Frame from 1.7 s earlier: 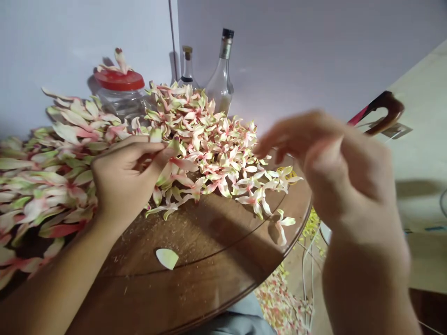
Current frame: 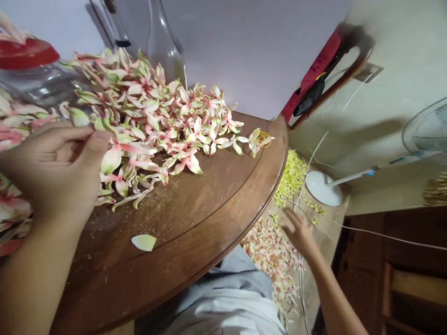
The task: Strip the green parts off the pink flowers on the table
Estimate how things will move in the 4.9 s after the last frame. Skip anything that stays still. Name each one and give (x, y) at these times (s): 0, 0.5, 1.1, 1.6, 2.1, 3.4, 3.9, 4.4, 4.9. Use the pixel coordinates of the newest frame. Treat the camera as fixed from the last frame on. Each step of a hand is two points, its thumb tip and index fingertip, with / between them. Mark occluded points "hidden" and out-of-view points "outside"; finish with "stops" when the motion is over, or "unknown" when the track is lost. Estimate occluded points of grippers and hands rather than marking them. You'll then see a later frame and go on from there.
pink and green flower: (117, 146) (119, 150) (123, 150) (127, 153) (119, 150) (168, 128) (168, 129) (174, 130) (176, 121)
small pale green-tipped flower: (256, 141) (259, 137) (290, 226) hidden hidden hidden hidden hidden hidden
curled green-tipped flower: (136, 197) (136, 197) (136, 197) (136, 197) (136, 197) (136, 197) (129, 188) hidden hidden
left hand: (108, 137)/(105, 132) (112, 139)/(107, 135) (116, 142)/(111, 136) (122, 143)/(118, 137) (120, 144)/(124, 140) unknown
right hand: (281, 224)/(281, 211) (230, 153)/(230, 137) (292, 229)/(286, 235) (288, 207)/(285, 200) (123, 149)/(132, 138) (161, 115)/(173, 125) (160, 115)/(173, 126) (165, 117)/(175, 127) (172, 105)/(180, 117)

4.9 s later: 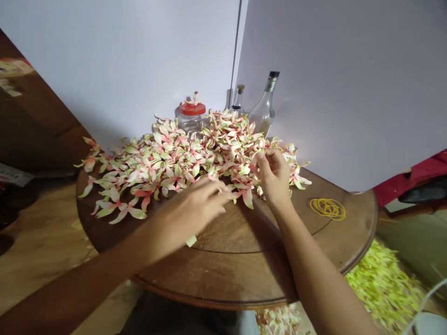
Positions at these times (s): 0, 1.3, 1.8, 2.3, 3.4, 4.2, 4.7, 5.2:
pink and green flower: (256, 163) (274, 155) (224, 180) (220, 186) (206, 175) (216, 182) (212, 179) (218, 185)
right hand: (259, 154)/(259, 161) (278, 147)/(276, 155) (227, 173)/(229, 174) (219, 181)/(221, 182) unknown

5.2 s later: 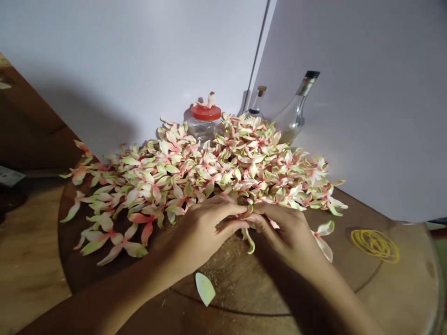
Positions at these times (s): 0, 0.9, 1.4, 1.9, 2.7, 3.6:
pink and green flower: (248, 223) (244, 226) (221, 197) (208, 190) (243, 217) (244, 218)
left hand: (246, 222)/(249, 215) (245, 216)/(249, 221) (217, 185)/(216, 188) (204, 179)/(204, 183) (247, 223)/(249, 210) (242, 217)/(246, 210)
right hand: (250, 219)/(247, 224) (250, 227)/(252, 239) (285, 225)/(278, 240) unknown

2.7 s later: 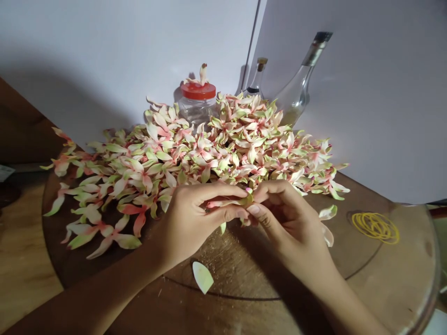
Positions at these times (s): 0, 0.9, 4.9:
pink and green flower: (241, 205) (242, 205) (266, 233)
left hand: (246, 211)/(248, 196) (240, 204)/(245, 197) unknown
right hand: (250, 208)/(253, 206) (245, 210)/(256, 202) (312, 215)/(290, 235)

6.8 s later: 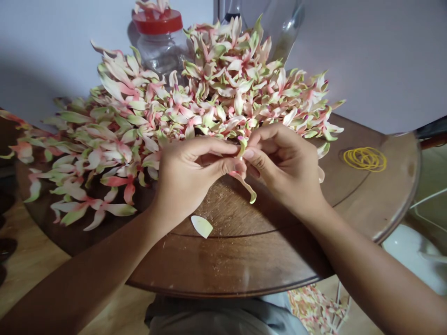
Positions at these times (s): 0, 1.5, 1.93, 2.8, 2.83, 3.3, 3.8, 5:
pink and green flower: (241, 167) (224, 158) (219, 148) (227, 147) (226, 147) (227, 150) (229, 154) hidden
left hand: (251, 161)/(246, 155) (221, 142)/(222, 143) (220, 135)/(221, 138) (228, 146)/(232, 138) (228, 146)/(231, 138) (226, 144)/(233, 135) (223, 142)/(233, 142) unknown

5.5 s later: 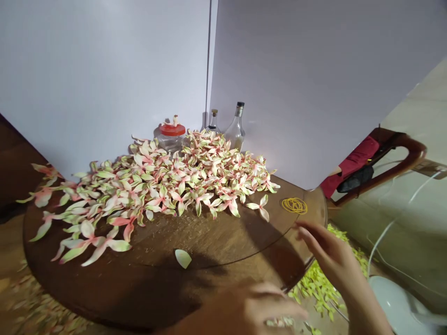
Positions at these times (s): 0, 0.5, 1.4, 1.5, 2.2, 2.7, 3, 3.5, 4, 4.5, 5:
pink and green flower: hidden hidden (213, 175) (205, 180) (198, 185) (201, 188) (199, 193) (196, 184) (199, 192) (197, 191) (208, 194)
left hand: outside (205, 193)/(215, 190) (200, 186)/(202, 169) (204, 191)/(202, 175) (202, 181)/(197, 190) (203, 184)/(202, 187) (204, 184)/(202, 189) (198, 178)/(196, 185) (205, 185)/(205, 192) (203, 186)/(195, 200) (207, 191)/(208, 200)
right hand: (300, 232)/(294, 224) (261, 200)/(255, 200) (226, 175)/(224, 174) (216, 181)/(212, 180) (211, 184)/(210, 186) (216, 187)/(207, 185) (211, 189)/(200, 187) (204, 189)/(202, 182) (206, 192)/(204, 199) (202, 191)/(201, 188) (206, 189)/(206, 186)

